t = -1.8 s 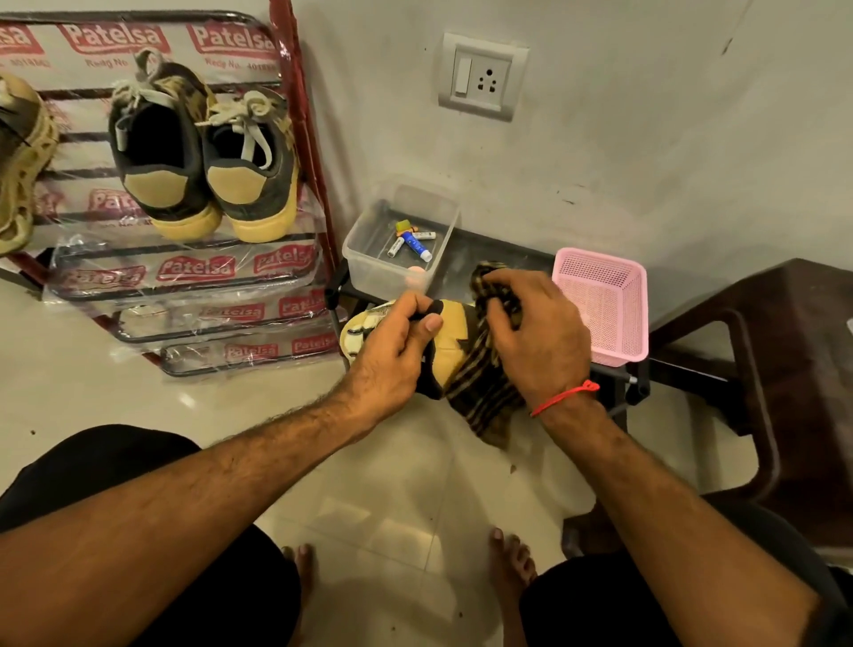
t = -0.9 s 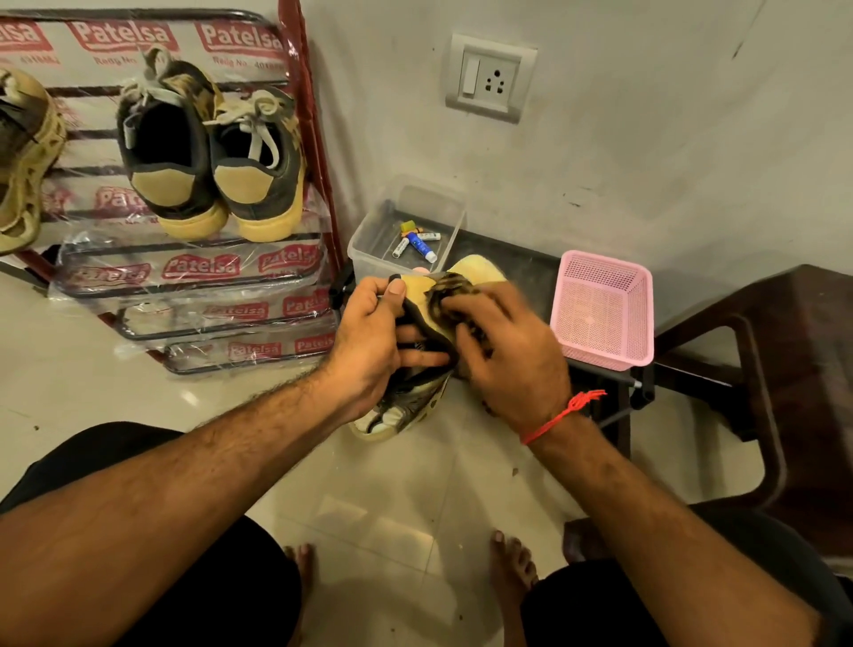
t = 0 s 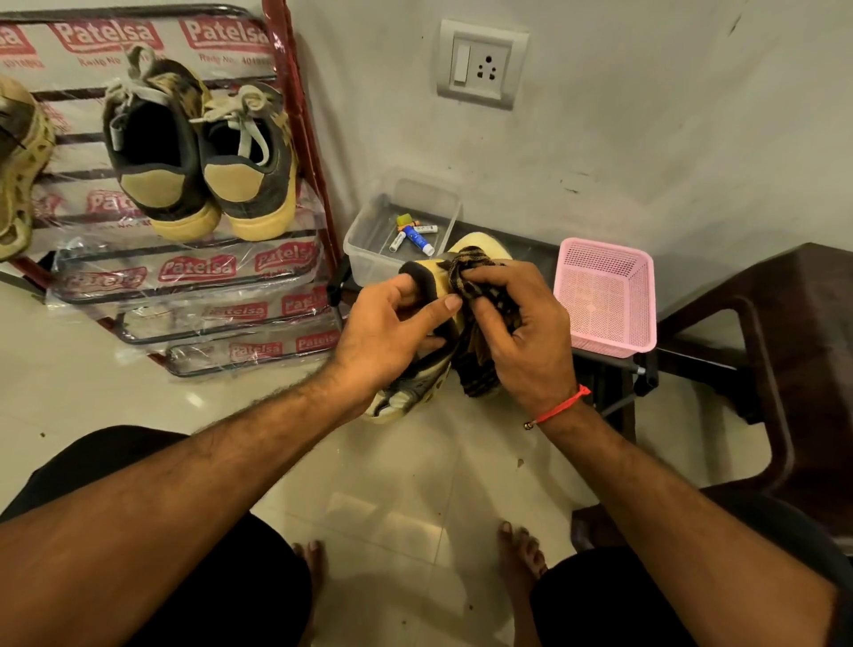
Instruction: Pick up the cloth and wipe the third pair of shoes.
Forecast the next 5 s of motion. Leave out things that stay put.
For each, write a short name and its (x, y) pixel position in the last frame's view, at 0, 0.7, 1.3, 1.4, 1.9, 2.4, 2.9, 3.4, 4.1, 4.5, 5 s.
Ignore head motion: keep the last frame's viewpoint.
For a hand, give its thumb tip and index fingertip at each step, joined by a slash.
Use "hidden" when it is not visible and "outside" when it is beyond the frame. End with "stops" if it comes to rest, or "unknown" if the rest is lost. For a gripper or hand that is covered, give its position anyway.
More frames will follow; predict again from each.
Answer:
yellow and grey sneaker with N logo: (429, 334) (415, 335) (420, 334) (421, 325) (415, 316) (409, 333) (424, 334) (412, 348) (417, 324) (417, 327) (410, 333)
brown and black checked cloth: (475, 327) (473, 290) (475, 370) (402, 338) (420, 335) (427, 334) (477, 344) (461, 349) (420, 340) (461, 332) (421, 345)
left hand: (452, 305)/(451, 291) (413, 270)/(406, 270) (378, 262)/(393, 253) (376, 261)/(392, 252) (362, 256)/(379, 249) (364, 260)/(382, 250) (374, 264)/(393, 258) (433, 299)/(438, 284) (409, 290)/(414, 294) (395, 286)/(401, 287) (388, 283)/(399, 284)
right hand: (482, 297)/(475, 273) (458, 313)/(458, 260) (442, 322)/(435, 290) (426, 336)/(420, 307) (433, 335)/(426, 306) (437, 324)/(430, 300) (470, 300)/(466, 283) (465, 297)/(465, 282) (440, 329)/(434, 309) (443, 329)/(435, 316) (433, 345)/(425, 329)

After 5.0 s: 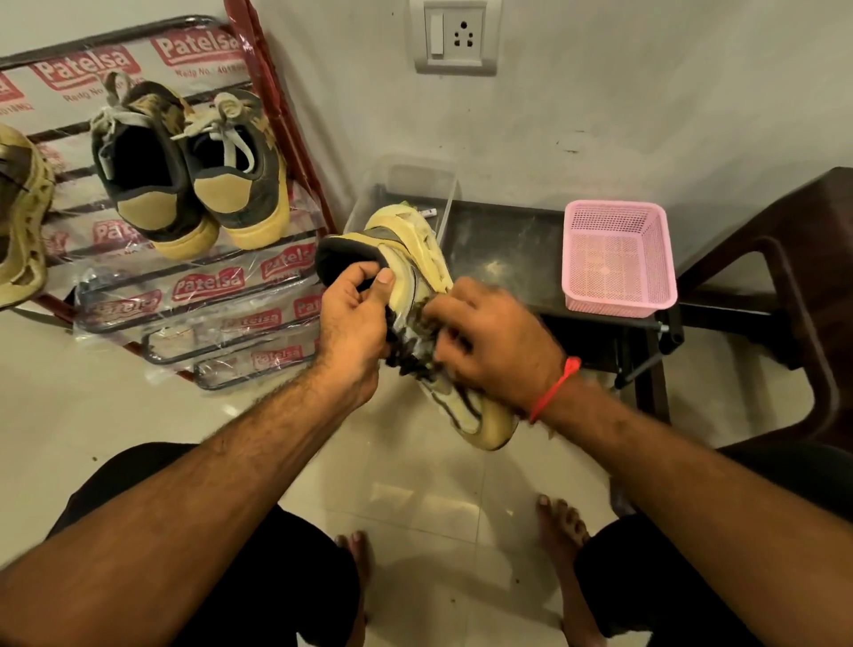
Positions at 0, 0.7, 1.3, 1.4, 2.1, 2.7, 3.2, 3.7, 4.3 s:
yellow and grey sneaker with N logo: (416, 320) (415, 308) (435, 328) (436, 337) (423, 321) (421, 333) (400, 325) (409, 334) (411, 331)
brown and black checked cloth: (426, 331) (482, 311) (484, 360) (485, 354) (492, 342) (486, 346) (408, 345) (457, 315) (424, 337)
left hand: (387, 273)/(398, 272) (381, 266)/(391, 265) (409, 273)/(426, 271) (416, 274)/(432, 270) (388, 267)/(402, 264) (450, 299)/(428, 277) (400, 258)/(390, 272) (395, 259)/(392, 277) (403, 267)/(403, 283)
right hand: (439, 329)/(429, 314) (454, 310)/(446, 300) (459, 291)/(447, 276) (464, 284)/(452, 267) (477, 286)/(473, 281) (477, 279)/(473, 271) (420, 344)/(411, 333) (431, 326)/(424, 316) (432, 329)/(424, 322)

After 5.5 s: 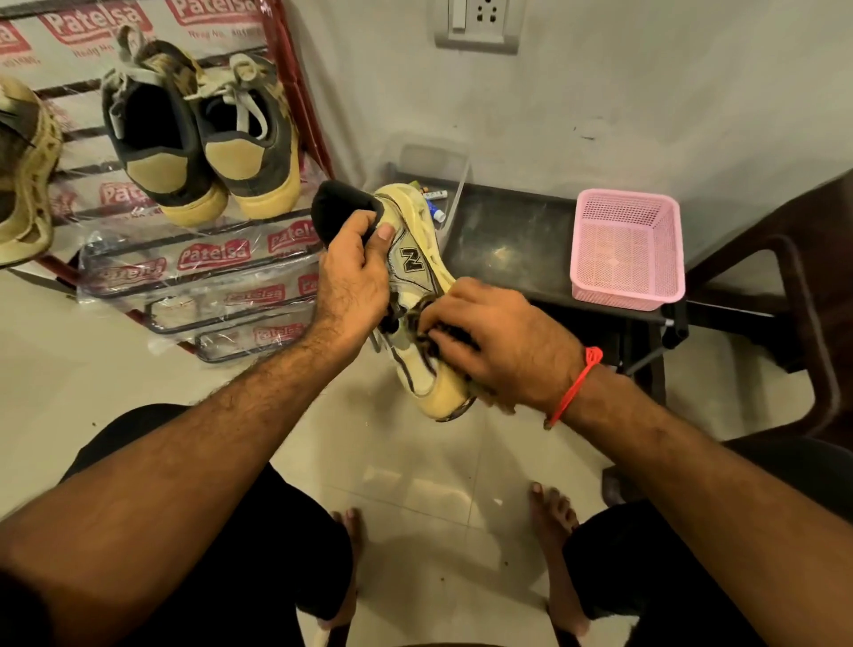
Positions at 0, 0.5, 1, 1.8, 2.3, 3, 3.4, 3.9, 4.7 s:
yellow and grey sneaker with N logo: (407, 296) (396, 286) (396, 278) (396, 286) (386, 281) (394, 282) (390, 280) (392, 276) (433, 279)
brown and black checked cloth: (433, 334) (423, 330) (433, 305) (461, 285) (430, 337) (490, 294) (495, 296) (432, 325) (556, 257)
left hand: (385, 223)/(394, 228) (363, 221)/(369, 228) (363, 219)/(367, 233) (363, 218)/(371, 226) (338, 223)/(347, 230) (357, 215)/(363, 220) (340, 225)/(347, 232) (346, 226)/(355, 231) (442, 233)/(416, 249)
right hand: (445, 315)/(436, 309) (428, 342)/(420, 332) (449, 306)/(446, 293) (453, 317)/(445, 253) (442, 349)/(419, 332) (488, 293)/(470, 271) (494, 289)/(479, 270) (444, 336)/(424, 311) (575, 236)/(563, 198)

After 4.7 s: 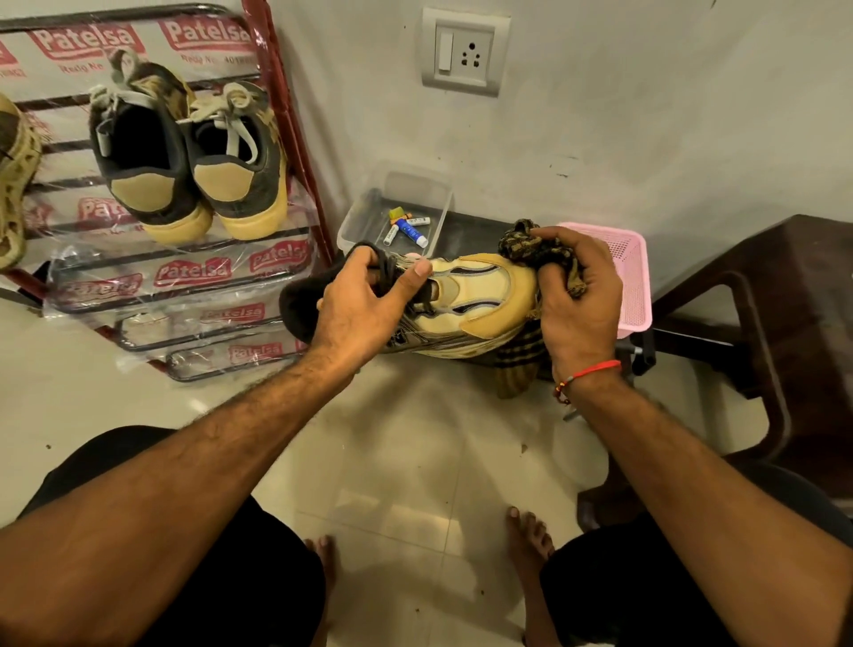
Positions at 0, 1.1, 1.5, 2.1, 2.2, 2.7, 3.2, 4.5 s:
yellow and grey sneaker with N logo: (416, 304) (383, 294) (387, 298) (406, 301) (401, 290) (404, 299) (408, 321) (420, 332)
brown and black checked cloth: (533, 287) (512, 289) (514, 304) (506, 286) (506, 263) (461, 276) (445, 277) (511, 289)
left hand: (426, 261)/(400, 274) (377, 246)/(366, 266) (370, 247)/(361, 271) (411, 264)/(393, 277) (406, 261)/(386, 272) (390, 254)/(381, 273) (374, 260)/(373, 276) (389, 288)/(387, 291)
right hand: (550, 267)/(539, 232) (514, 280)/(504, 236) (516, 278)/(508, 228) (513, 273)/(512, 240) (515, 270)/(518, 235) (457, 312)/(454, 262) (448, 300)/(447, 254) (513, 268)/(512, 219)

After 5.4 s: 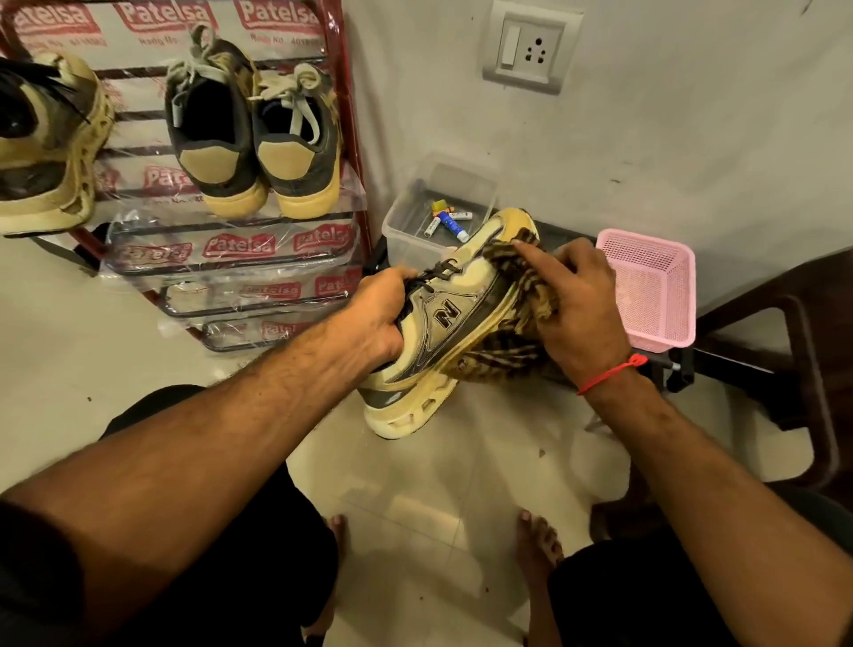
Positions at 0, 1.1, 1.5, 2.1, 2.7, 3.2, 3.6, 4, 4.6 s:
yellow and grey sneaker with N logo: (443, 320) (449, 298) (457, 329) (462, 291) (443, 297) (445, 301) (453, 314) (445, 306) (435, 302)
brown and black checked cloth: (517, 313) (436, 338) (512, 294) (470, 311) (509, 300) (461, 350) (481, 331) (494, 346) (431, 350)
left hand: (420, 283)/(431, 283) (422, 281)/(449, 290) (468, 268)/(463, 296) (432, 236)/(431, 261) (411, 234)/(431, 248) (421, 236)/(438, 255) (451, 234)/(447, 271) (419, 237)/(440, 253) (403, 240)/(423, 255)
right hand: (530, 285)/(525, 238) (443, 359)/(428, 307) (511, 291)/(512, 252) (471, 325)/(464, 274) (483, 313)/(476, 272) (452, 357)/(431, 317) (476, 334)/(469, 278) (483, 319)/(475, 272) (438, 375)/(409, 336)

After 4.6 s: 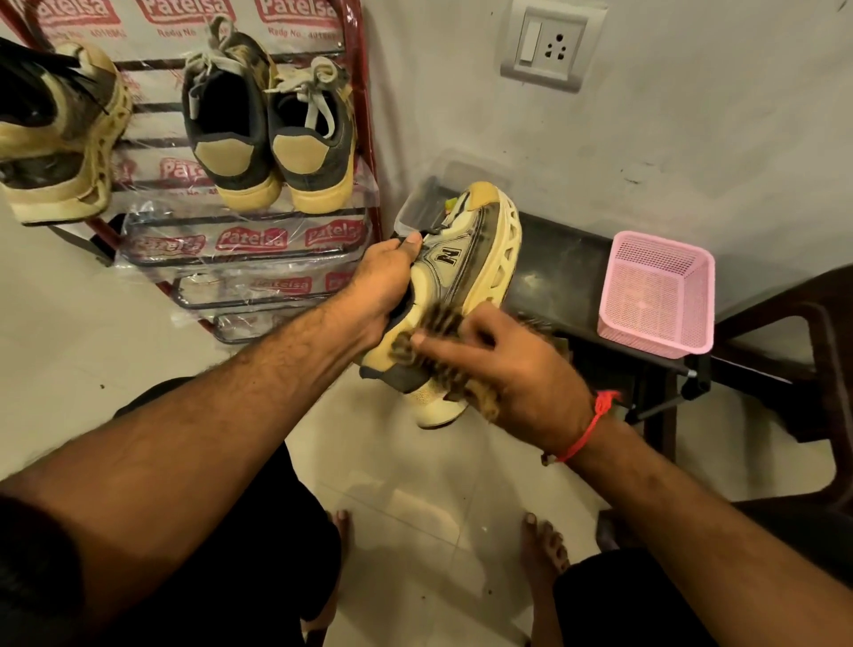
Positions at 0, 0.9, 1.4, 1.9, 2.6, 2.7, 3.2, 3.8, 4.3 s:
yellow and grey sneaker with N logo: (446, 300) (445, 319) (446, 319) (455, 316) (455, 341) (451, 342) (443, 342) (459, 361) (461, 337)
brown and black checked cloth: (443, 350) (507, 328) (477, 346) (420, 391) (550, 302) (526, 305) (477, 302) (516, 276) (485, 265)
left hand: (416, 237)/(436, 252) (425, 248)/(439, 267) (426, 250)/(440, 269) (435, 259)/(445, 280) (449, 262)/(461, 285) (448, 262)/(459, 284) (445, 275)/(459, 286) (458, 266)/(477, 280) (456, 265)/(471, 270)
right hand: (449, 375)/(420, 334) (492, 341)/(479, 302) (466, 350)/(454, 314) (416, 413)/(392, 385) (564, 256)/(575, 243) (549, 273)/(549, 253) (485, 307)/(500, 246) (501, 292)/(503, 266) (495, 289)/(492, 271)

